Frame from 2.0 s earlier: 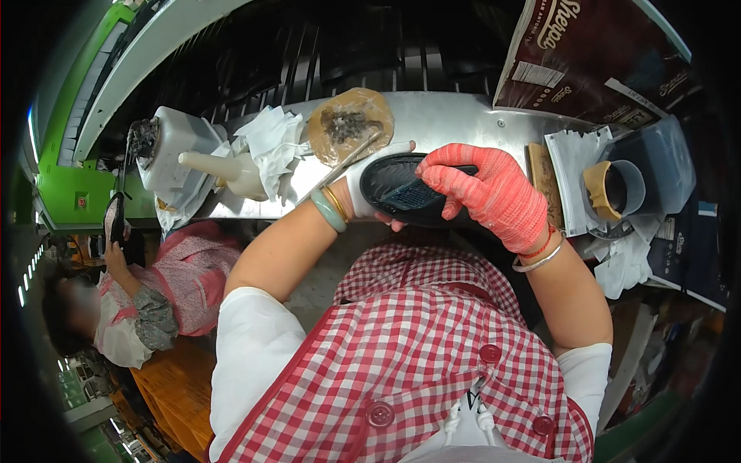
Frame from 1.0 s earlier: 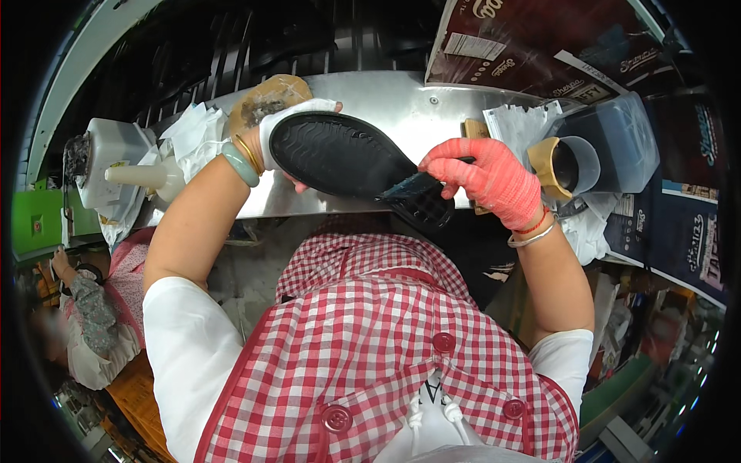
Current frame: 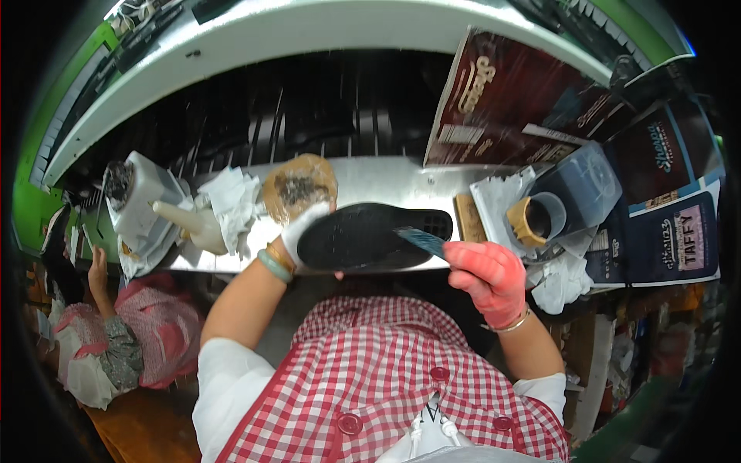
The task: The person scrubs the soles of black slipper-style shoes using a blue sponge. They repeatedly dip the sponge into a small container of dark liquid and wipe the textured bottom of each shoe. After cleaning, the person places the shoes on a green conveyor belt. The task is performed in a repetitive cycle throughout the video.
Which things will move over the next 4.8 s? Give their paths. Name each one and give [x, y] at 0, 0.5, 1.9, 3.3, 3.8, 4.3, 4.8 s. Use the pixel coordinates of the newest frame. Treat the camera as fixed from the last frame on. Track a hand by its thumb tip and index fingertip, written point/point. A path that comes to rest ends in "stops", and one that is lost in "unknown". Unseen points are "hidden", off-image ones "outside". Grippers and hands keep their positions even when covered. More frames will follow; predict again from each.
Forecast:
blue sponge strip: [426, 242] [513, 213] [416, 213] [554, 226] [558, 223] [551, 229] [472, 235]
black shoe sole: [375, 237] outside [154, 26] hidden hidden hidden hidden
black shoe sole: hidden outside outside [415, 238] [462, 196] [445, 215] [437, 219]
left hand: [330, 200]/[361, 224] outside outside [381, 250]/[400, 252] [415, 209]/[440, 202] [395, 209]/[428, 216] [379, 210]/[425, 218]
right hand: [450, 280]/[456, 258] [516, 252]/[528, 233] [405, 246]/[398, 231] [570, 221]/[566, 216] [575, 220]/[569, 215] [573, 224]/[566, 222] [503, 229]/[492, 223]

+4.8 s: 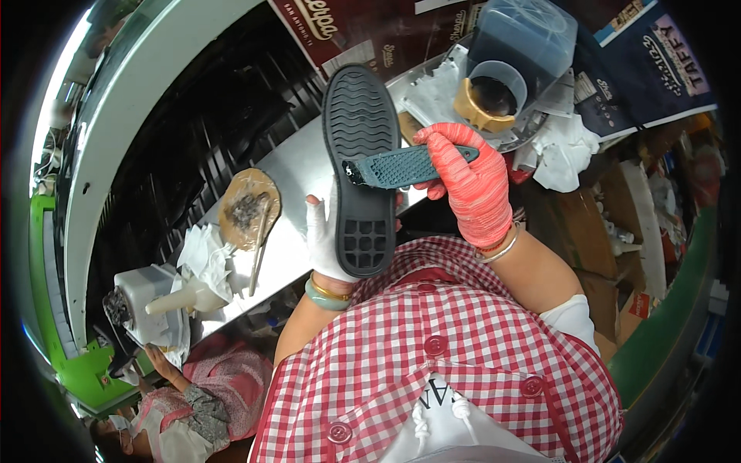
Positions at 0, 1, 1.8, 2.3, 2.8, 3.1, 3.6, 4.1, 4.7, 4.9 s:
blue sponge strip: [403, 167] [381, 238] [350, 256] [338, 255] [426, 217] [519, 94] [512, 102] [417, 166] [407, 149] [417, 119]
black shoe sole: [362, 169] [361, 166] [386, 213] [384, 237] [383, 226] [282, 171] [354, 197] [371, 147] [378, 161] [379, 162]
left hand: [303, 196]/[363, 169] [299, 186]/[362, 157] [315, 176]/[390, 185] [320, 174]/[384, 201] [321, 185]/[372, 201] [278, 210]/[298, 175] [312, 232]/[351, 218] [322, 202]/[383, 168] [335, 231]/[395, 178] [342, 244]/[397, 192]
right hand: [436, 140]/[422, 138] [399, 224]/[391, 214] [340, 231]/[344, 229] [327, 237]/[334, 233] [449, 187]/[442, 187] [544, 79]/[533, 77] [529, 82]/[520, 83] [460, 136]/[436, 135] [447, 128]/[425, 127] [458, 101]/[437, 101]

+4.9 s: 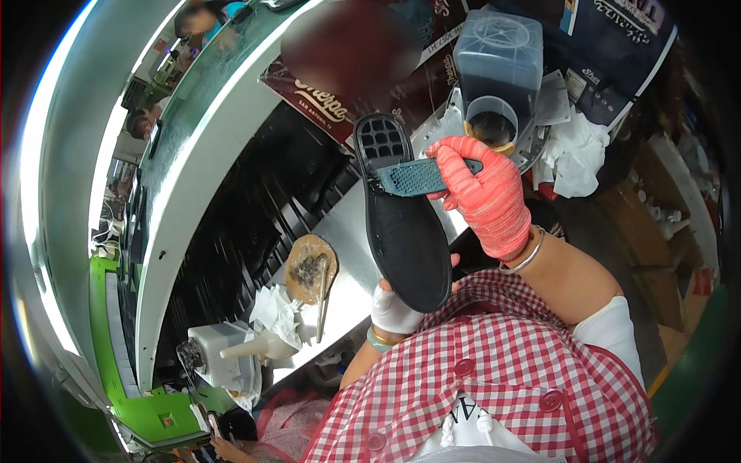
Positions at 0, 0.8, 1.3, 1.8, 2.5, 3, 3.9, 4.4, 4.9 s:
blue sponge strip: [417, 176] [415, 232] [402, 284] [360, 300] [371, 269] [407, 253] [386, 281] [396, 179] [425, 198]
black shoe sole: [403, 215] [400, 214] [403, 235] [390, 283] [377, 267] [380, 263] [382, 276] [318, 300] [116, 140]
left hand: [380, 285]/[426, 237] [371, 269]/[416, 235] [357, 263]/[400, 242] [352, 266]/[396, 266] [338, 245]/[370, 269] [334, 243]/[362, 272] [343, 251]/[374, 263] [307, 312]/[322, 286] [154, 151]/[181, 100]
right hand: [443, 152]/[431, 155] [433, 204]/[424, 212] [413, 264]/[406, 262] [352, 281]/[358, 281] [364, 252]/[370, 252] [404, 236]/[409, 236] [428, 296]/[408, 288] [439, 205]/[426, 182] [458, 226]/[454, 212]

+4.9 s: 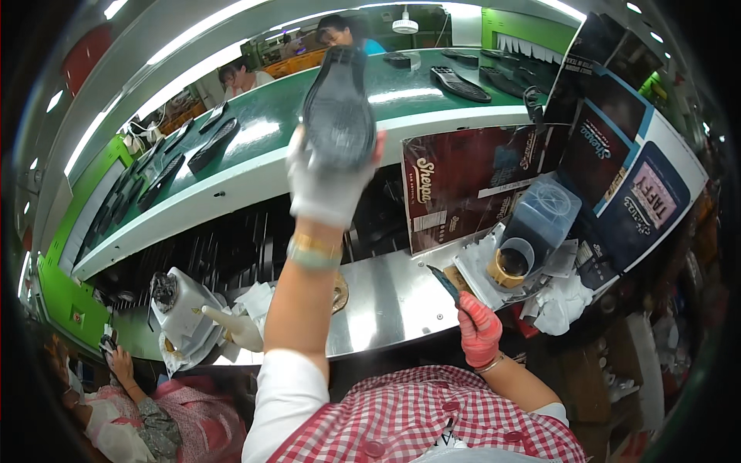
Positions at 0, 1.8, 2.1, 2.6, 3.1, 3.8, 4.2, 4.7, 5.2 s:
blue sponge strip: [448, 286] [450, 291] [462, 279] [477, 290] [508, 279] [521, 260] [520, 262] [519, 264] [438, 297]
black shoe sole: [338, 111] [123, 232] [123, 232] hidden hidden hidden hidden hidden hidden
black shoe sole: [213, 144] [225, 234] [362, 327] [378, 313] [410, 292] [414, 283] [427, 294] [422, 298] [410, 298]
left hand: [303, 128]/[346, 114] [246, 260]/[234, 244] [371, 354]/[350, 330] [388, 349]/[381, 334] [363, 298]/[393, 304] [369, 303]/[400, 302] [386, 307]/[419, 310] [381, 310]/[417, 314] [366, 307]/[409, 308]
right hand: [460, 315]/[464, 303] [456, 299]/[455, 282] [478, 299]/[478, 280] [496, 297]/[496, 287] [527, 279]/[522, 272] [531, 251]/[530, 248] [533, 250]/[531, 248] [535, 251]/[531, 252] [458, 284]/[449, 284]

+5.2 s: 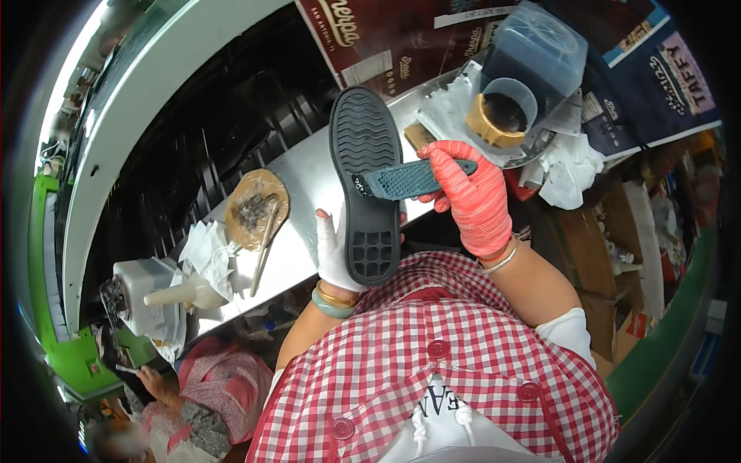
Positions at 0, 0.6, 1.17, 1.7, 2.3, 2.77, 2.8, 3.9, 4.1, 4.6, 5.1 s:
blue sponge strip: [410, 178] [397, 209] [396, 245] [376, 256] [347, 263] [380, 251] [388, 247] [523, 119] [483, 152] [406, 192] [422, 147]
black shoe sole: [368, 185] [362, 170] [368, 176] [392, 203] [387, 251] [379, 257] [381, 255] [355, 212] [369, 180] [379, 168] [383, 178]
left hand: [313, 211]/[374, 193] [305, 196]/[363, 170] [311, 194]/[370, 169] [323, 188]/[394, 190] [333, 188]/[397, 207] [315, 189]/[388, 225] [313, 188]/[388, 226] [304, 241]/[350, 233] [320, 218]/[372, 199] [335, 215]/[388, 185] [347, 253]/[400, 209]
right hand: [438, 154]/[424, 154] [418, 187]/[407, 187] [412, 225]/[402, 220] [381, 227]/[376, 226] [330, 247]/[339, 246] [377, 228]/[379, 228] [385, 224]/[386, 224] [548, 103]/[538, 107] [522, 132]/[503, 137] [442, 174]/[424, 172] [459, 135]/[443, 128]

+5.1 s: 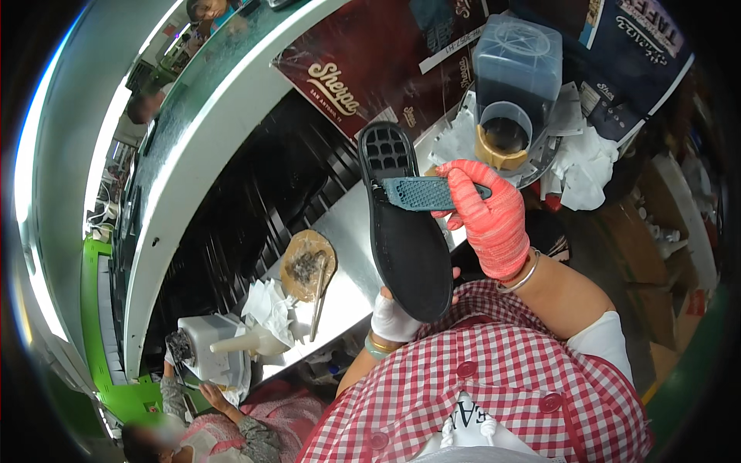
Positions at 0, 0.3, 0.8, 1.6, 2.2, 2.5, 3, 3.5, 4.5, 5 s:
blue sponge strip: [426, 193] [426, 165] [418, 243] [383, 307] [341, 298] [351, 284] [369, 267] [421, 248] [373, 252] [402, 223]
black shoe sole: [405, 225] [409, 228] [398, 222] [400, 255] [366, 282] [373, 272] [369, 267] [370, 265] [361, 250] [373, 281]
left hand: [382, 294]/[428, 248] [384, 301]/[432, 257] [368, 279]/[415, 245] [350, 277]/[390, 258] [326, 273]/[358, 270] [326, 260]/[357, 269] [318, 258]/[344, 264] [322, 252]/[346, 267] [313, 287]/[354, 255] [343, 321]/[376, 297]
right hand: [454, 176]/[441, 172] [453, 143]/[440, 143] [440, 220]/[428, 224] [388, 289]/[386, 288] [335, 281]/[342, 281] [344, 266]/[351, 267] [362, 248]/[368, 248] [426, 224]/[427, 228] [387, 227]/[381, 228] [421, 199]/[412, 204]

